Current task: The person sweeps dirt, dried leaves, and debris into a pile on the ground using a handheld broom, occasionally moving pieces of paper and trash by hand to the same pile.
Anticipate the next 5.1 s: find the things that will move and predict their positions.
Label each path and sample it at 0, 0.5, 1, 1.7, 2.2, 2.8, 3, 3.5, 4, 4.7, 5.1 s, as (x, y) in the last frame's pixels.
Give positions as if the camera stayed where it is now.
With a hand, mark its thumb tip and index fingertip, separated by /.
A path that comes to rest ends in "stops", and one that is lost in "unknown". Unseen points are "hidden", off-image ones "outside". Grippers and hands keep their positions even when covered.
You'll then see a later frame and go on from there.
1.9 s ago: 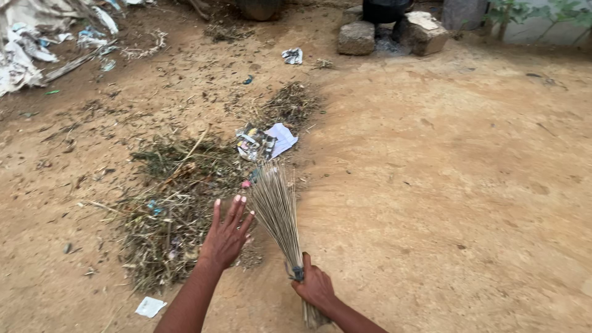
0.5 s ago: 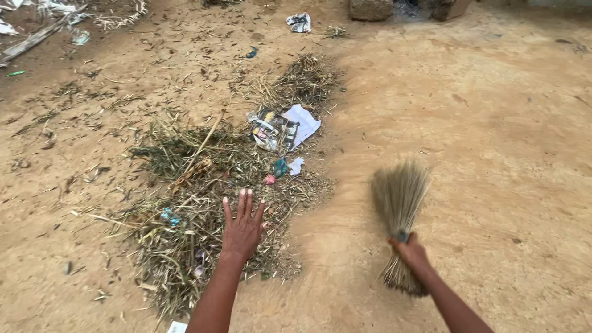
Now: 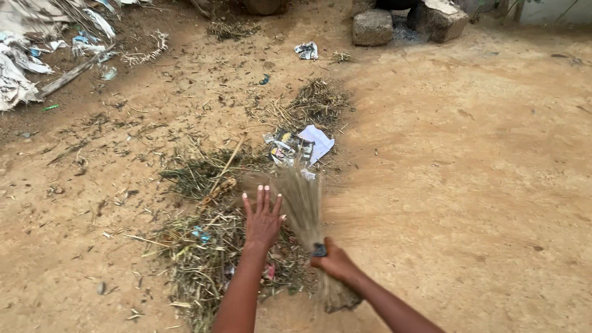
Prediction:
straw hand broom: (311, 231) (358, 244) (299, 245) (327, 231) (264, 233) (290, 252) (264, 228) (356, 224) (302, 218) (279, 233) (261, 290)
pile of dried leaves and straw: (222, 231) (222, 219) (231, 221) (212, 221) (208, 220) (216, 223) (208, 224) (203, 228) (205, 224) (215, 232) (229, 214)
pink scrap of litter: (268, 271) (275, 258) stops
left hand: (284, 216)/(280, 195) (264, 211)/(265, 192) (221, 209)/(235, 186) (201, 213)/(214, 188) (203, 228)/(214, 207) (202, 226)/(210, 207) (197, 227)/(200, 208) (179, 237)/(185, 217) (187, 235)/(196, 215) (197, 216)/(207, 194) (173, 244)/(183, 222)
right hand: (310, 261)/(326, 238) (353, 267)/(369, 260) (285, 267)/(300, 254) (316, 251)/(330, 242) (269, 266)/(284, 238) (281, 285)/(302, 264) (267, 260)/(277, 242) (347, 239)/(361, 233) (306, 247)/(320, 221) (296, 270)/(300, 237) (305, 300)/(289, 278)

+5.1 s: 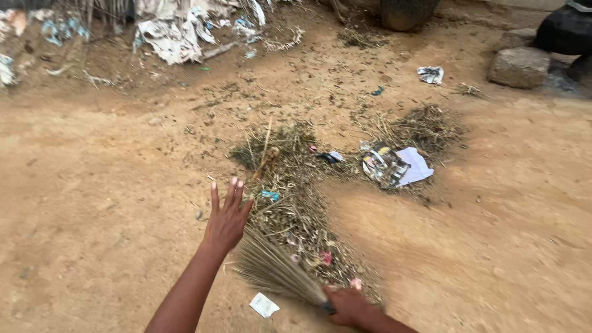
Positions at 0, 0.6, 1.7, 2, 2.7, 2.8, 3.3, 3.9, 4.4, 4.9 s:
straw hand broom: (296, 285) (372, 192) (334, 244) (267, 307) (234, 310) (232, 323) (249, 245) (303, 206) (328, 222) (396, 221)
pile of dried leaves and straw: (289, 203) (311, 145) (316, 154) stops
pink scrap of litter: (326, 258) (371, 220) (366, 224) stops
left hand: (236, 214)/(249, 198) (216, 226)/(223, 208) (210, 227)/(224, 206) (208, 229)/(226, 208) (185, 242)/(199, 219) (176, 249)/(190, 226) (148, 262)/(164, 236) (183, 260)/(197, 238) (276, 233)/(296, 213) (297, 232)/(314, 216)
right hand: (335, 313)/(325, 285) (380, 221)/(392, 209) (348, 277)/(354, 258) (297, 331)/(292, 301) outside/(262, 299) outside/(262, 307) (262, 269)/(267, 264) (309, 237)/(320, 214) (342, 257)/(348, 237) (392, 249)/(411, 231)

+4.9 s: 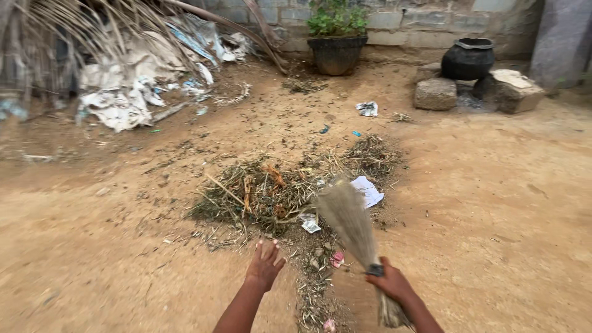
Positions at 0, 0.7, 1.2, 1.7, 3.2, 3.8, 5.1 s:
straw hand broom: (364, 247) (321, 249) (233, 222) (354, 266) (306, 285) outside (360, 262)
pile of dried leaves and straw: (273, 196) (273, 196) (191, 196) (186, 200) stops
left hand: (270, 277)/(285, 258) (251, 266)/(263, 247) (227, 269)/(242, 246) (235, 260)/(249, 241) (246, 256)/(257, 244) (223, 260)/(234, 244) (243, 272)/(260, 254)
right hand: (364, 276)/(379, 255) (310, 269)/(327, 263) (237, 253)/(248, 238) (340, 282)/(363, 278) (291, 306)/(311, 299) outside (379, 300)/(385, 280)

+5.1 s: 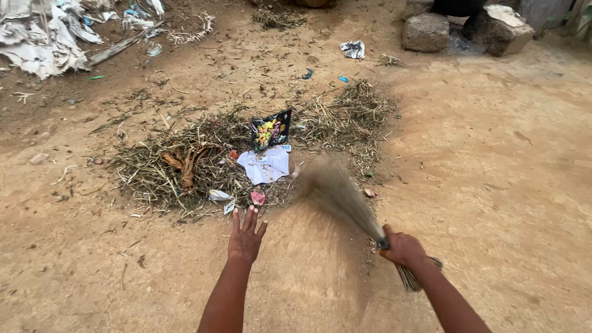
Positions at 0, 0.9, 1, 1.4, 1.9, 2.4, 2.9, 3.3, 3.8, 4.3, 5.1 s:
straw hand broom: (363, 220) (433, 220) (432, 229) (354, 271) (390, 239) (299, 239) (328, 241) (347, 202) (348, 214) (424, 194) (397, 178)
white sheet of paper: (265, 165) (265, 165) (265, 165) (265, 165) (265, 165) (250, 168) (258, 168) stops
left hand: (249, 239)/(265, 219) (261, 234)/(288, 214) (259, 235)/(283, 213) (255, 232)/(279, 211) (249, 218)/(266, 198) (256, 211)/(262, 190) (270, 217)/(270, 188) (230, 219)/(230, 189) (238, 209)/(244, 186) (258, 207)/(272, 183) (271, 185)/(289, 164)
right hand: (383, 253)/(387, 235) (448, 259)/(457, 239) (434, 260)/(445, 252) (332, 287)/(357, 284) (375, 260)/(391, 256) (308, 268)/(320, 252) (325, 262)/(330, 260) (349, 229)/(360, 219) (346, 237)/(348, 237) (413, 209)/(425, 209) (383, 191)/(395, 188)

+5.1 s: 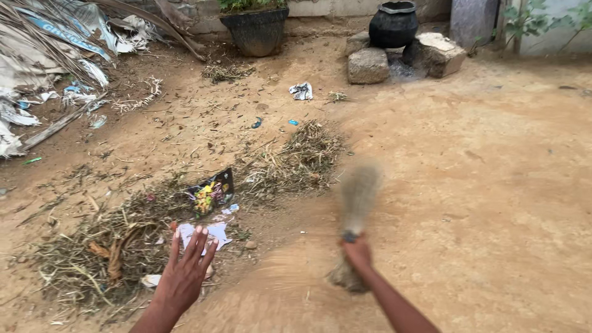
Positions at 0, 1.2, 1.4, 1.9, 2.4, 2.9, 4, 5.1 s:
straw hand broom: (354, 222) (320, 230) (303, 235) (293, 231) (175, 243) (316, 227) (275, 275) (321, 229)
black printed snack packet: (211, 193) (211, 193) (211, 193) (211, 193) (132, 186) (140, 190) stops
left hand: (195, 267)/(215, 237) (205, 277)/(210, 253) (210, 272)/(211, 248) (183, 283)/(186, 255) (141, 307)/(143, 277) (159, 289)/(163, 259) (166, 289)/(171, 260) (177, 287)/(185, 256)
right hand: (341, 240)/(356, 234) (317, 259)/(324, 252) (306, 261)/(318, 244) (285, 251)/(296, 240) (176, 274)/(192, 253) (307, 250)/(324, 238) (277, 307)/(288, 292) (307, 249)/(322, 241)

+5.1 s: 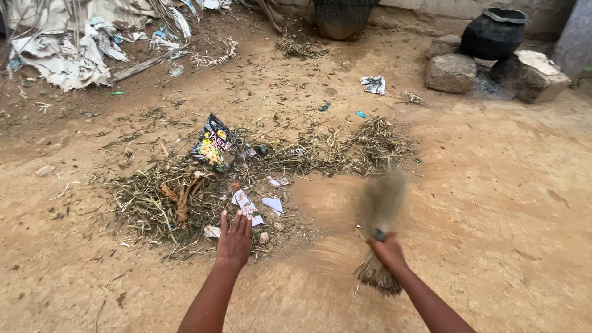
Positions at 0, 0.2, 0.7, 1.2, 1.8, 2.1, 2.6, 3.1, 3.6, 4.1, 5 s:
straw hand broom: (381, 225) (351, 264) (333, 225) (286, 233) (297, 195) (239, 184) (219, 186) (181, 205) (240, 213) (146, 220) (194, 198)
pile of dried leaves and straw: (180, 199) (180, 199) (180, 199) (180, 199) (180, 199) (188, 195) (166, 193) (190, 187) (174, 191) (152, 190) (121, 202)
black printed snack packet: (215, 144) (215, 144) (215, 144) (215, 144) (215, 144) (220, 140) (53, 167) stops
white sheet of paper: (257, 206) (257, 206) (261, 206) (253, 207) (243, 208) stops
left hand: (240, 243)/(250, 217) (224, 244)/(240, 220) (237, 249)/(242, 221) (231, 234)/(233, 204) (142, 235)/(140, 208) (126, 246)/(128, 217) (140, 245)/(135, 218) (116, 266)/(117, 238) (118, 256)/(110, 229) (123, 258)/(110, 234) (113, 277)/(100, 249)
right hand: (364, 241)/(378, 237) (341, 286)/(349, 275) (329, 248)/(342, 233) (289, 257)/(295, 241) (291, 208)/(302, 207) (228, 213)/(237, 207) (214, 216)/(226, 208) (182, 234)/(189, 228) (233, 237)/(242, 220) (155, 255)/(165, 235) (191, 223)/(199, 219)

